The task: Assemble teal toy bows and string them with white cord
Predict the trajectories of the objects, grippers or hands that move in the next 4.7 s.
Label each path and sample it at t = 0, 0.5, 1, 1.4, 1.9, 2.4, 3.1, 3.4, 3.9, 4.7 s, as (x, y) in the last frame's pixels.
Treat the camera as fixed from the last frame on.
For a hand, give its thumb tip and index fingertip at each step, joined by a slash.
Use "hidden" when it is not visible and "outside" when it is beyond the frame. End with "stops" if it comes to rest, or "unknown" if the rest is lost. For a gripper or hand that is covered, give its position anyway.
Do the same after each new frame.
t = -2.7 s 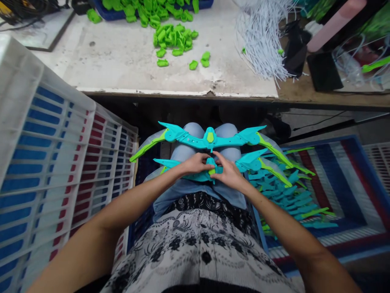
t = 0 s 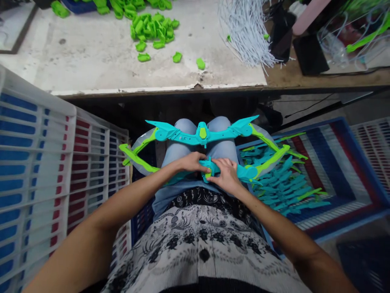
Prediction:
teal and green toy bow: (209, 169) (208, 169) (210, 175) (198, 160) (193, 161) stops
teal and green toy bow: (203, 134) (203, 134) (203, 134) (203, 134) (196, 131) stops
small green plastic cap: (208, 175) (208, 174) (203, 166) (199, 159) (194, 158) (192, 158) stops
white cord: hidden hidden hidden hidden (266, 75) (281, 126) (267, 134) stops
white cord: hidden hidden hidden hidden (268, 76) (283, 128) (272, 132) stops
left hand: (213, 172)/(206, 167) (214, 174)/(205, 167) (208, 181)/(210, 170) (193, 170)/(205, 160) (198, 143)/(195, 128) (224, 159)/(225, 155) (256, 175)/(259, 176) (261, 175)/(262, 172) (264, 175)/(267, 177) (266, 176)/(269, 177)
right hand: (207, 176)/(210, 161) (206, 178)/(209, 162) (212, 181)/(210, 170) (256, 85)/(251, 86) (267, 73)/(264, 71) (293, 170)/(293, 172) (286, 178)/(285, 177) stops

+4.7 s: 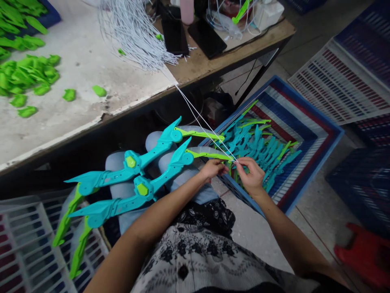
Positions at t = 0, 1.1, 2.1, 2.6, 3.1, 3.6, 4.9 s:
teal and green toy bow: (143, 190) (144, 190) (141, 193) (149, 212) (146, 216) stops
white cord: (205, 130) (203, 130) (172, 206) hidden hidden hidden hidden
white cord: (207, 125) (206, 125) (202, 116) (206, 143) (226, 139) (219, 134) (149, 160)
left hand: (226, 166)/(230, 164) (232, 161)/(231, 164) (110, 261)/(113, 259) (167, 206)/(170, 193) (201, 149)/(202, 151) (219, 147)/(220, 148) (36, 176)/(31, 184)
right hand: (237, 164)/(236, 164) (235, 162)/(235, 162) (232, 162)/(235, 163) (237, 150)/(237, 148) (228, 144)/(230, 144) (223, 144)/(223, 145) (221, 148)/(230, 130)

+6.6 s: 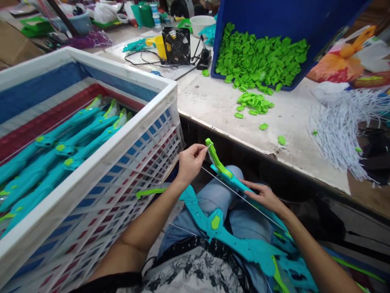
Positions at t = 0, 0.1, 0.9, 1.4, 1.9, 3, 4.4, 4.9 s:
teal and green toy bow: (262, 203) (262, 204) (264, 208) (249, 200) (261, 211) (266, 216) (268, 217) (258, 222)
white cord: (184, 230) (184, 230) (184, 230) (184, 230) (184, 230) (184, 230) (184, 230) (192, 237)
white cord: (238, 195) (238, 195) (239, 193) (229, 191) (235, 195) (264, 217) (277, 234) (215, 182)
left hand: (207, 148)/(207, 151) (207, 149)/(208, 151) (213, 145)/(209, 143) (208, 150)/(205, 149) (208, 160)/(213, 162) (215, 148)/(210, 150) (212, 161)/(213, 164) (175, 225)/(171, 217)
right hand: (244, 191)/(239, 181) (245, 191)/(239, 181) (244, 192)/(239, 180) (210, 148)/(211, 150) (253, 107)/(251, 109) (212, 149)/(207, 143) (215, 162)/(212, 163) (193, 189)/(190, 185)

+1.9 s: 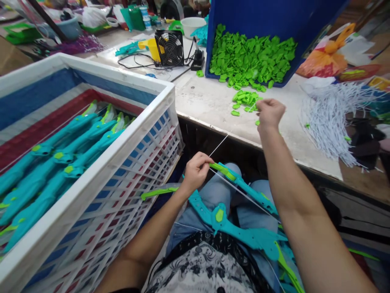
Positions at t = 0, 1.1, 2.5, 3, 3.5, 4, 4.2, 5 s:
teal and green toy bow: (219, 216) (219, 216) (219, 216) (220, 219) (215, 222) (243, 238) stops
white cord: (189, 227) (189, 227) (189, 227) (199, 232) (200, 240) (207, 270) (205, 264) (210, 251)
white cord: (238, 189) (271, 211) (281, 228) (228, 204) stops
left hand: (210, 157)/(214, 159) (216, 145)/(211, 147) (213, 158)/(214, 161) (181, 223)/(177, 215) (180, 211)/(179, 218) (172, 193)/(174, 194) (175, 182)/(173, 186) (179, 171)/(179, 173)
right hand: (249, 104)/(247, 106) (213, 146)/(208, 141) (216, 159)/(213, 160) (197, 187)/(193, 183) (177, 194)/(172, 182) (195, 199)/(190, 185) stops

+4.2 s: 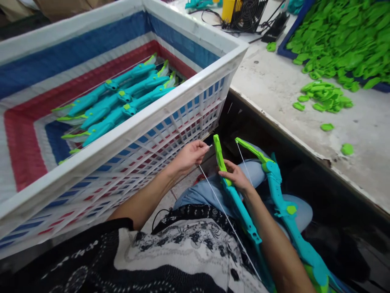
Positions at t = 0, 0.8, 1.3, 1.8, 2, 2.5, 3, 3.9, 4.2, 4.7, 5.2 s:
teal and green toy bow: (250, 228) (249, 227) (247, 226) (249, 225) (258, 230) (253, 215) (262, 221) (264, 220) (256, 221) (252, 227) (252, 233)
white cord: (229, 220) (230, 214) (230, 211) (231, 211) (237, 205) (249, 222) (249, 216) (250, 213) (237, 209) (232, 210) (229, 210)
left hand: (212, 147)/(207, 150) (216, 140)/(215, 142) (219, 139)/(218, 136) (215, 143)/(213, 141) (218, 145)/(222, 147) (223, 124)/(221, 126) (230, 132)/(225, 135) (230, 141)/(229, 139) (230, 143)/(225, 146) (218, 147)/(221, 150) (217, 150)/(218, 151)
right hand: (218, 173)/(217, 160) (218, 172)/(218, 161) (223, 158)/(222, 147) (234, 130)/(234, 133) (277, 110)/(275, 114) (222, 140)/(220, 141) (229, 134)/(225, 128) (231, 138)/(226, 139) (230, 143)/(226, 143) (224, 149)/(219, 150) (222, 150)/(219, 153)

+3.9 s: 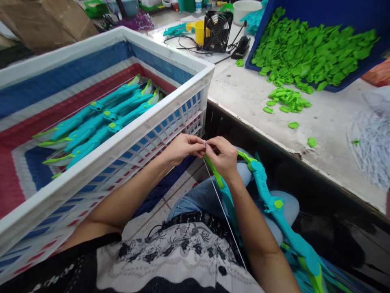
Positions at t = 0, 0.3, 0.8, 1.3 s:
teal and green toy bow: (232, 213) (230, 217) (229, 224) (230, 229)
white cord: (223, 210) (216, 209) (213, 211) (210, 211)
left hand: (207, 147)/(207, 146) (208, 149)/(206, 152) (200, 154)/(204, 157) (200, 157)/(201, 158)
right hand: (208, 144)/(205, 146) (209, 149)/(206, 150) (205, 156)/(201, 156) (204, 157)/(202, 159)

